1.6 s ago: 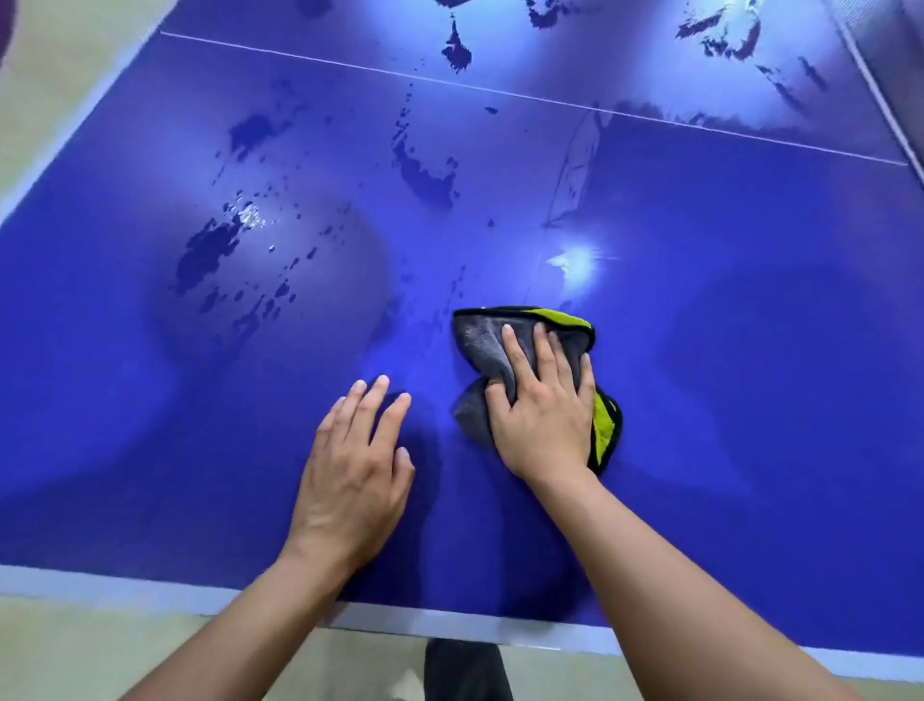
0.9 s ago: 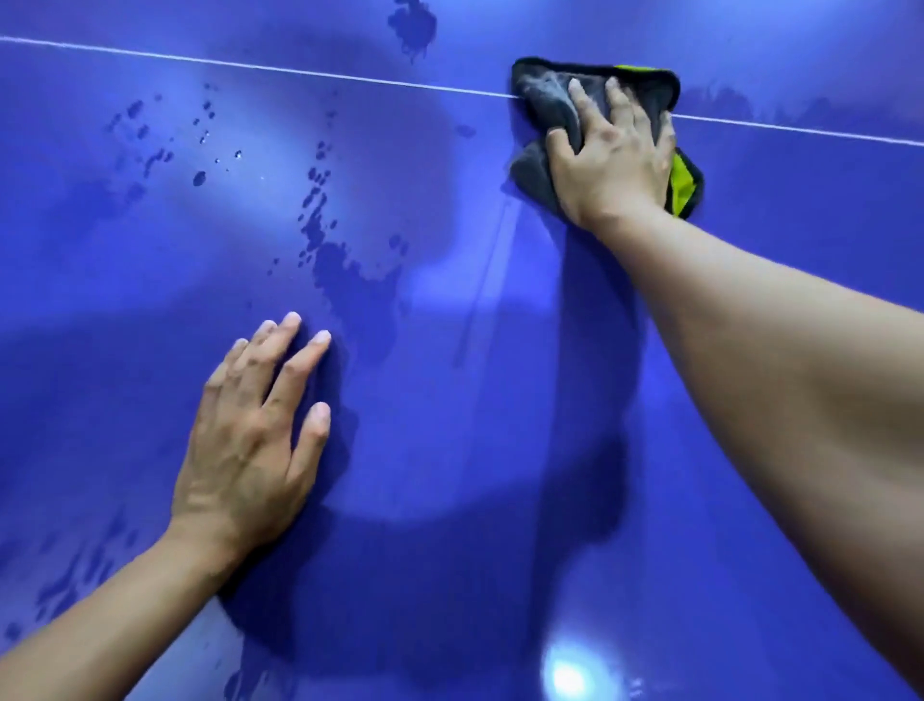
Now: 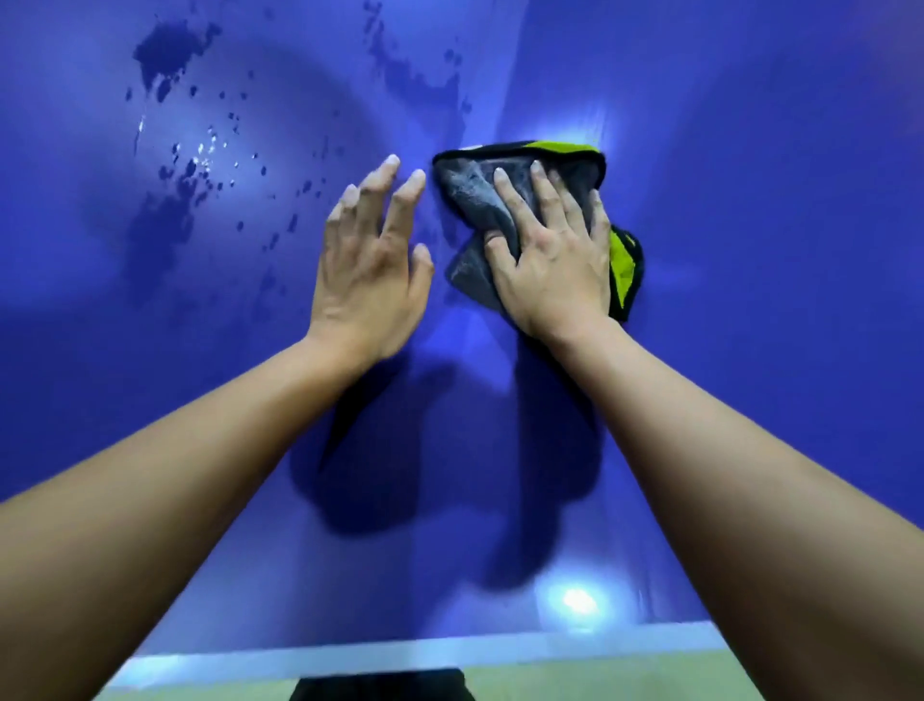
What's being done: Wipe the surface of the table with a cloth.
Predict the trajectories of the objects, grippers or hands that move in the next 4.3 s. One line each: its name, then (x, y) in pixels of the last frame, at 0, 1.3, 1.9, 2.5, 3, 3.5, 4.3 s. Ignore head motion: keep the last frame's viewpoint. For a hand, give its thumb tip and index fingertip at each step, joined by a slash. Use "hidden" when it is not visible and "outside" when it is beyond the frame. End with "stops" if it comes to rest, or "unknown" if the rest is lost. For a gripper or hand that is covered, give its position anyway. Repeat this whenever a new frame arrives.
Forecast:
gray and yellow cloth: (536, 231) (471, 290) outside outside (397, 196) (374, 561) (324, 336)
left hand: (414, 250)/(410, 188) (347, 251)/(334, 190) (351, 125)/(334, 75) (351, 117)/(337, 75) (289, 288)/(304, 241) (199, 633)/(220, 562) (152, 423)/(182, 380)
right hand: (495, 236)/(505, 179) (421, 291)/(429, 225) outside outside (362, 214)/(352, 157) (325, 594)/(317, 512) (274, 340)/(278, 276)

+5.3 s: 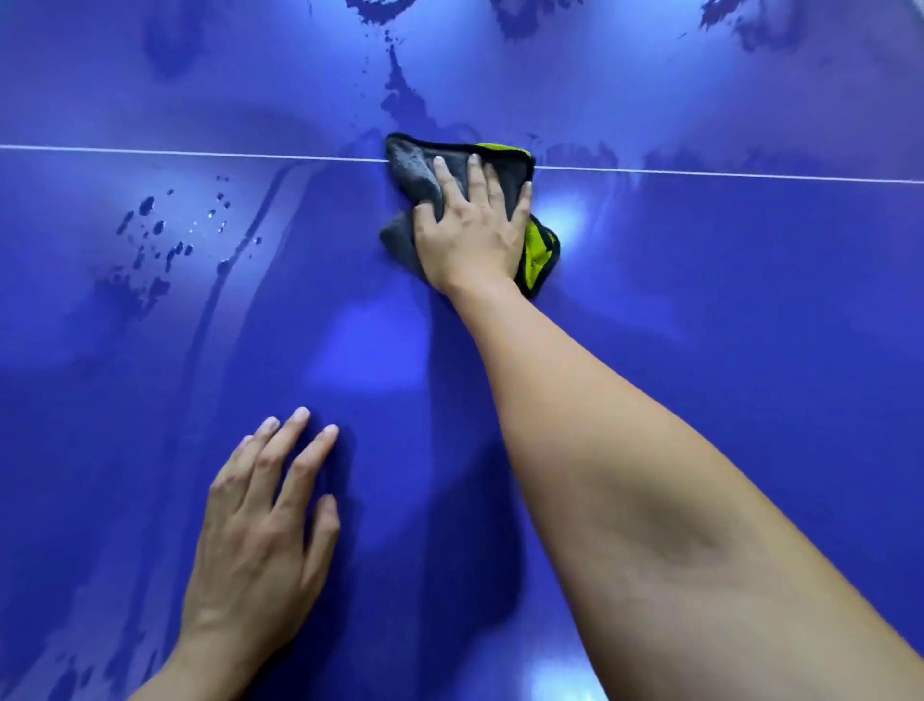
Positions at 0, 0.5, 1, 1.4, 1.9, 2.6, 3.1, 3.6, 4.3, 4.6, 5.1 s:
gray and yellow cloth: (468, 211) (668, 233) (290, 235) (624, 265) (667, 318) (291, 369) (763, 469) (618, 477) (291, 575) (645, 624) outside
left hand: (324, 495)/(321, 431) (324, 491)/(324, 428) (316, 494)/(320, 431) (316, 493)/(320, 430) (298, 506)/(313, 452) outside/(249, 693) outside outside outside outside outside
right hand: (427, 204)/(442, 160) (628, 219)/(660, 189) (232, 243)/(241, 188) (584, 266)/(607, 224) (626, 307)/(649, 266) (235, 378)/(241, 316) (720, 465)/(745, 407) (568, 473)/(606, 409) (221, 602)/(229, 513) (591, 630)/(617, 540) outside/(620, 626)

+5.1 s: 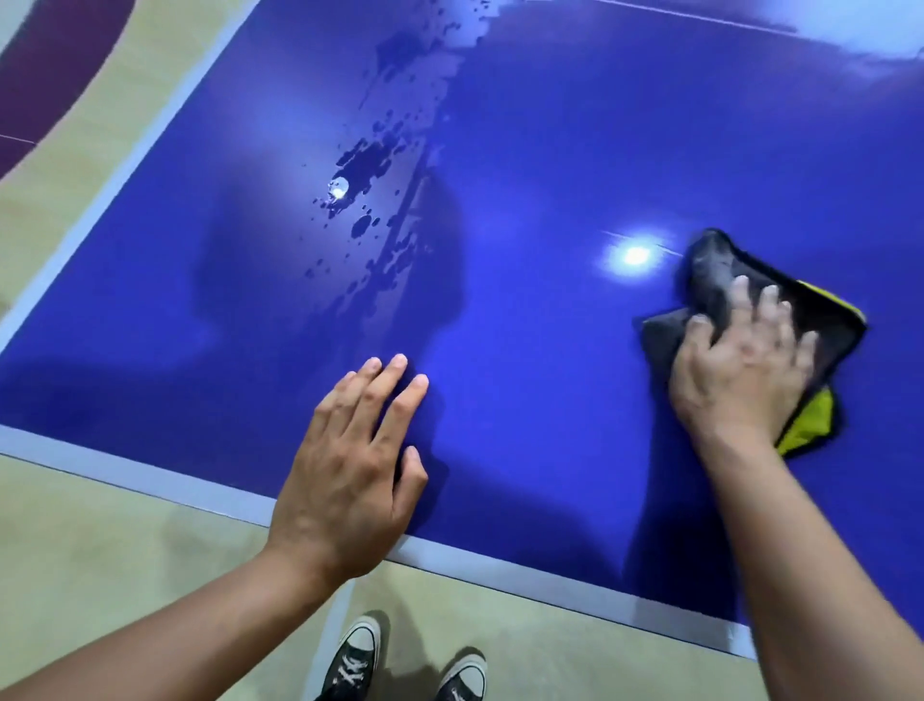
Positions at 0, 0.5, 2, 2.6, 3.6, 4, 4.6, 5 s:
gray and yellow cloth: (754, 341) (554, 308) (750, 535) (330, 465) (462, 64) outside (385, 93) (288, 258)
left hand: (407, 445)/(412, 380) (383, 444)/(405, 380) (307, 579)/(299, 489) (138, 476)/(177, 421) (281, 90)/(283, 61) (281, 94)/(287, 60) (280, 87)/(286, 67) (195, 197)/(204, 154)
right hand: (707, 321)/(754, 287) (515, 309)/(536, 254) (691, 525)/(720, 456) (285, 471)/(302, 396) (426, 56)/(447, 24) outside (350, 90)/(368, 52) (244, 255)/(280, 205)

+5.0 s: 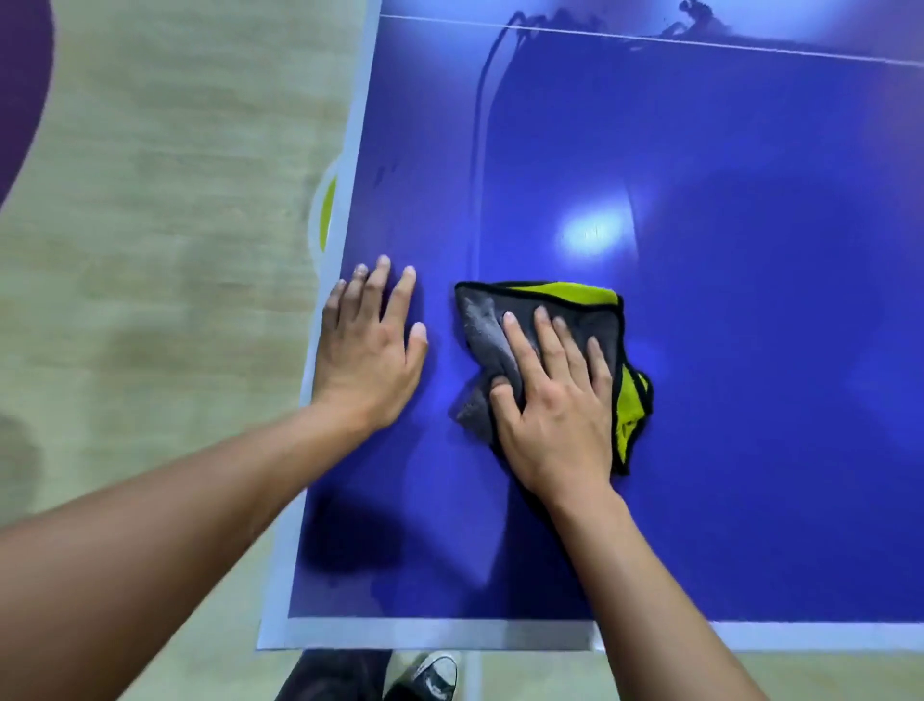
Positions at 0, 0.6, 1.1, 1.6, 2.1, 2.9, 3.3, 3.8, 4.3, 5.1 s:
gray and yellow cloth: (549, 376) (488, 560) (463, 422) (480, 160) (455, 44) (376, 167) (340, 427) (665, 564) (318, 546) (431, 400)
left hand: (413, 323)/(400, 273) (337, 541)/(352, 494) (328, 494)/(344, 452) (373, 214)/(367, 178) (368, 202)/(370, 161) (314, 265)/(322, 238) (218, 472)/(234, 419) (258, 601)/(291, 522) (175, 532)/(203, 463) (299, 552)/(326, 525)
right hand: (504, 381)/(514, 319) (430, 582)/(438, 495) (408, 425)/(415, 352) (438, 154)/(448, 112) (422, 39)/(427, 4) (339, 165)/(338, 127) (288, 433)/(301, 365) (617, 540)/(665, 484) (259, 558)/(279, 474) (400, 395)/(401, 336)

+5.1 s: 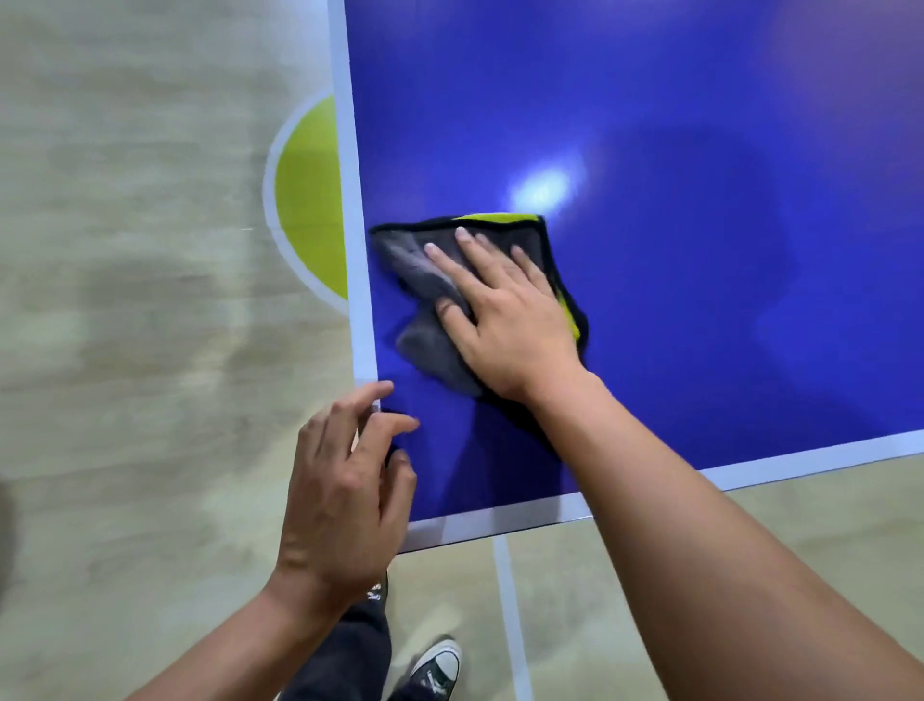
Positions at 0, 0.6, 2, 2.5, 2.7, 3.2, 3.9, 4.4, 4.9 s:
gray and yellow cloth: (479, 304) (441, 223) (656, 32) outside outside outside (646, 25) (382, 61) (686, 68)
left hand: (390, 452)/(407, 428) (397, 345)/(405, 311) (413, 81)/(387, 68) (407, 89)/(388, 74) (405, 85)/(387, 70) (403, 82)/(385, 68) (414, 68)/(395, 61) (437, 242)/(420, 211) (442, 288)/(414, 237)
right hand: (449, 302)/(439, 245) (400, 219)/(398, 170) (627, 12)/outside outside outside outside (618, 11)/outside (346, 70)/(333, 33) (654, 60)/(671, 43)

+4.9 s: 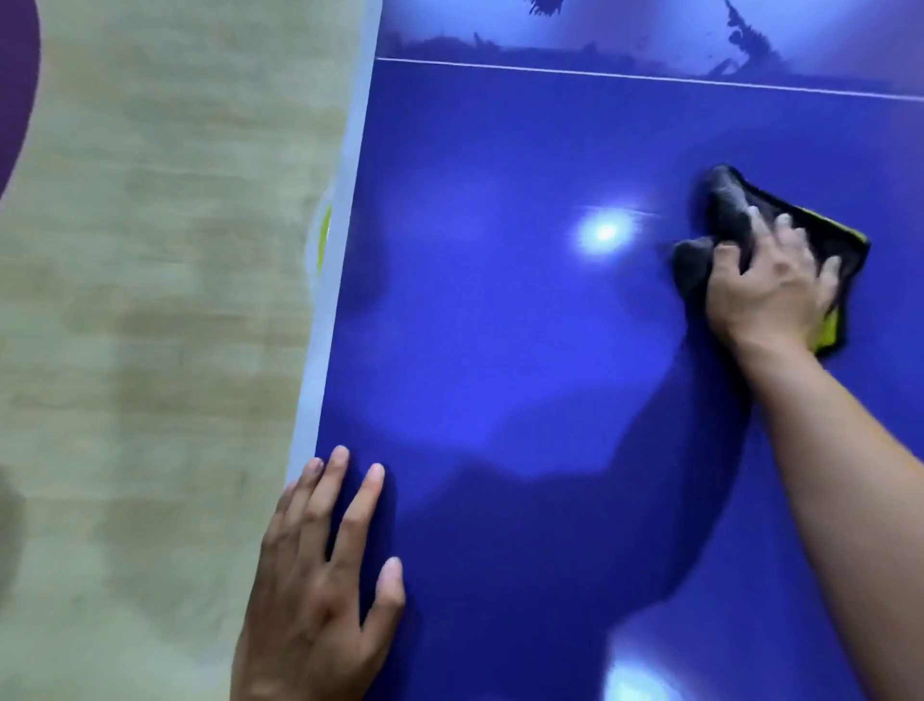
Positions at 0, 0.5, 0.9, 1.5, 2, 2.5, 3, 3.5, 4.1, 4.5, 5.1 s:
gray and yellow cloth: (770, 260) (356, 338) (623, 396) (389, 457) (731, 582) outside outside outside outside outside outside
left hand: (389, 556)/(372, 469) outside/(328, 622) outside/(320, 682) outside/(304, 688) outside outside outside outside outside unknown
right hand: (726, 248)/(754, 219) (303, 348)/(315, 286) (579, 400)/(602, 341) (334, 482)/(334, 406) (671, 574)/(709, 513) outside outside outside outside outside outside

